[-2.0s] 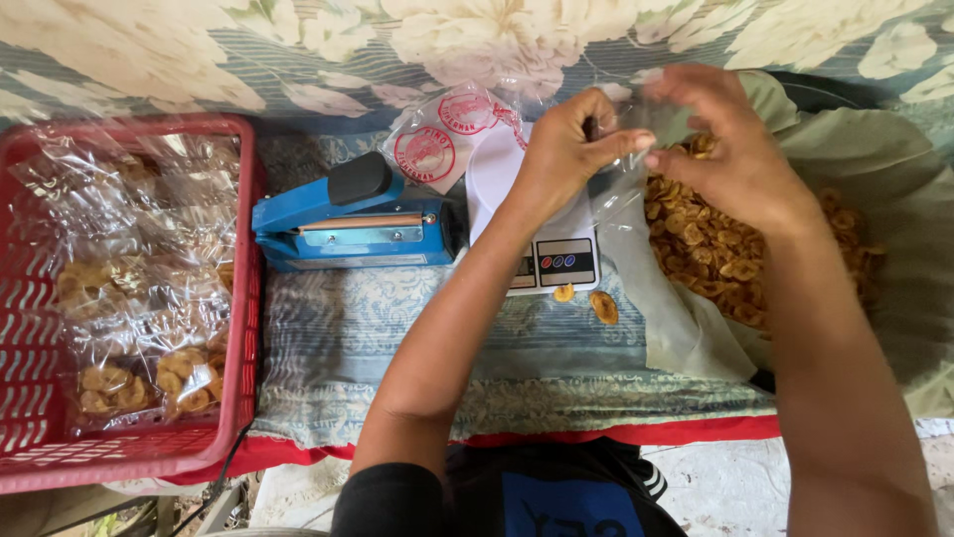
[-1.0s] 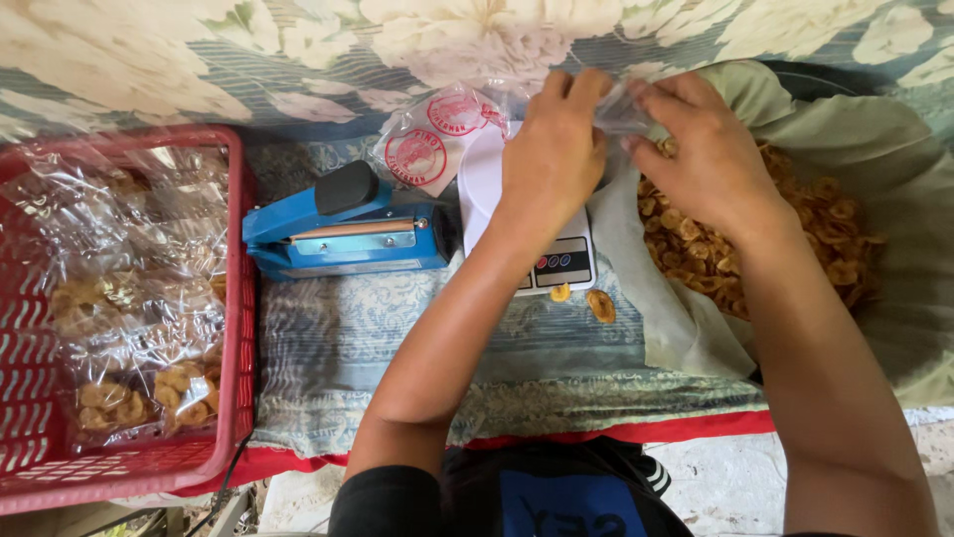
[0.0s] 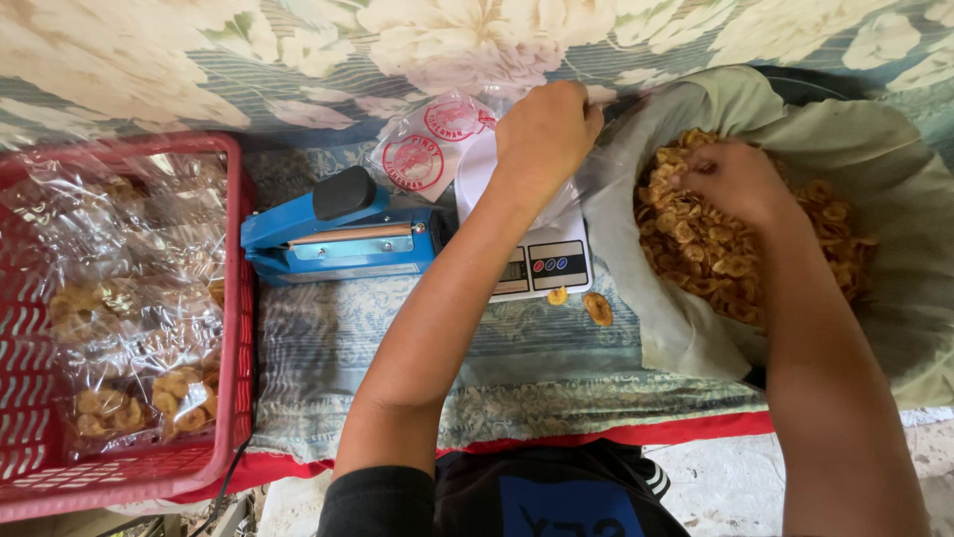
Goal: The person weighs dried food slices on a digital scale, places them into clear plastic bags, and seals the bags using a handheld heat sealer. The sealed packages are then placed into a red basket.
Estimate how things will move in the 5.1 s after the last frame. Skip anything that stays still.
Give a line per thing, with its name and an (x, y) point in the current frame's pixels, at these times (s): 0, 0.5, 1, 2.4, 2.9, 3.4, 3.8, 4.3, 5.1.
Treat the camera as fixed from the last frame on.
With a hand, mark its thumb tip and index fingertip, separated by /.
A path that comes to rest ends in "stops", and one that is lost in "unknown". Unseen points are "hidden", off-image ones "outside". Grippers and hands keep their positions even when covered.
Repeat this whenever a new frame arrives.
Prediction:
pinch of dried banana chips: hidden (673, 172) (676, 146) (556, 198) (550, 201) (550, 203) (549, 208) (548, 204) hidden
pinch of dried banana chips: hidden hidden hidden hidden (671, 152) (680, 133) (600, 125) hidden hidden
left hand: (596, 111)/(581, 112) (605, 115)/(596, 108) (597, 114)/(582, 114) (583, 105)/(564, 112) (577, 111)/(562, 117) (580, 114)/(564, 121) (579, 116)/(568, 125) (570, 119)/(559, 127) (586, 120)/(571, 127)
right hand: (674, 186)/(687, 176) (679, 178)/(680, 158) (682, 149)/(670, 138) (680, 156)/(678, 141) (665, 176)/(663, 148) (688, 138)/(677, 112) (597, 139)/(594, 90) (617, 133)/(602, 84) (662, 185)/(660, 154)

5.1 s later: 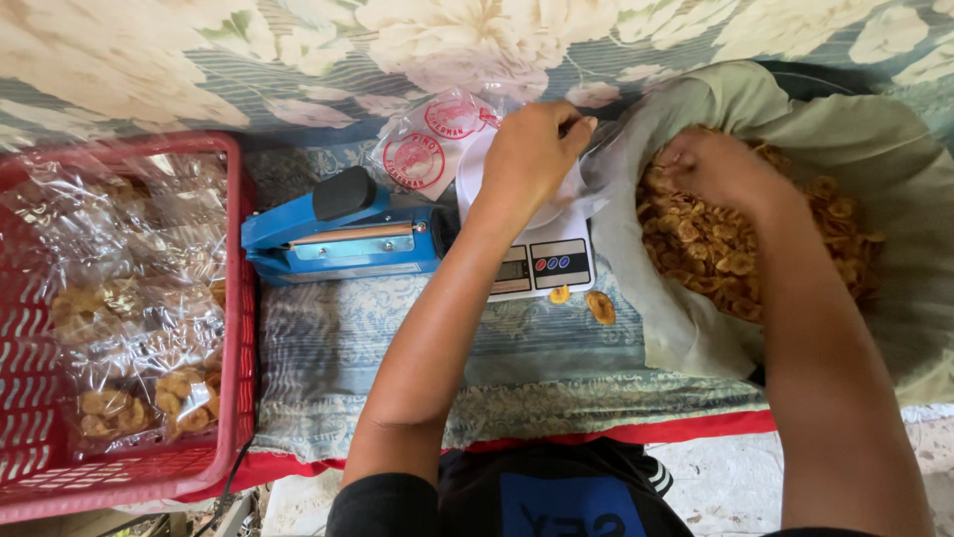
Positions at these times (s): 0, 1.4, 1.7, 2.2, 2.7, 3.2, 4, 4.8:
pinch of dried banana chips: hidden hidden hidden (658, 165) (610, 148) hidden hidden hidden
right hand: (669, 188)/(667, 157) (642, 132)/(645, 119) (666, 190)/(668, 179) (661, 184)/(660, 179) (634, 159)/(637, 144) (648, 140)/(656, 127) (671, 147)/(666, 147) (669, 125)/(667, 113)

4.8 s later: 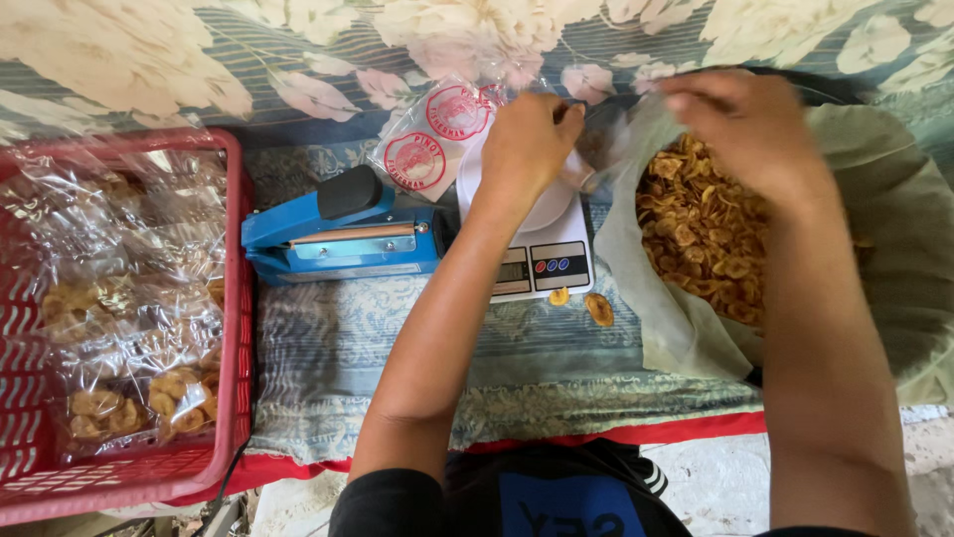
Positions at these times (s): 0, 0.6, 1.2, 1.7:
right hand: (671, 113)/(669, 103) (679, 196)/(710, 157) (703, 196)/(700, 180) (709, 186)/(707, 171)

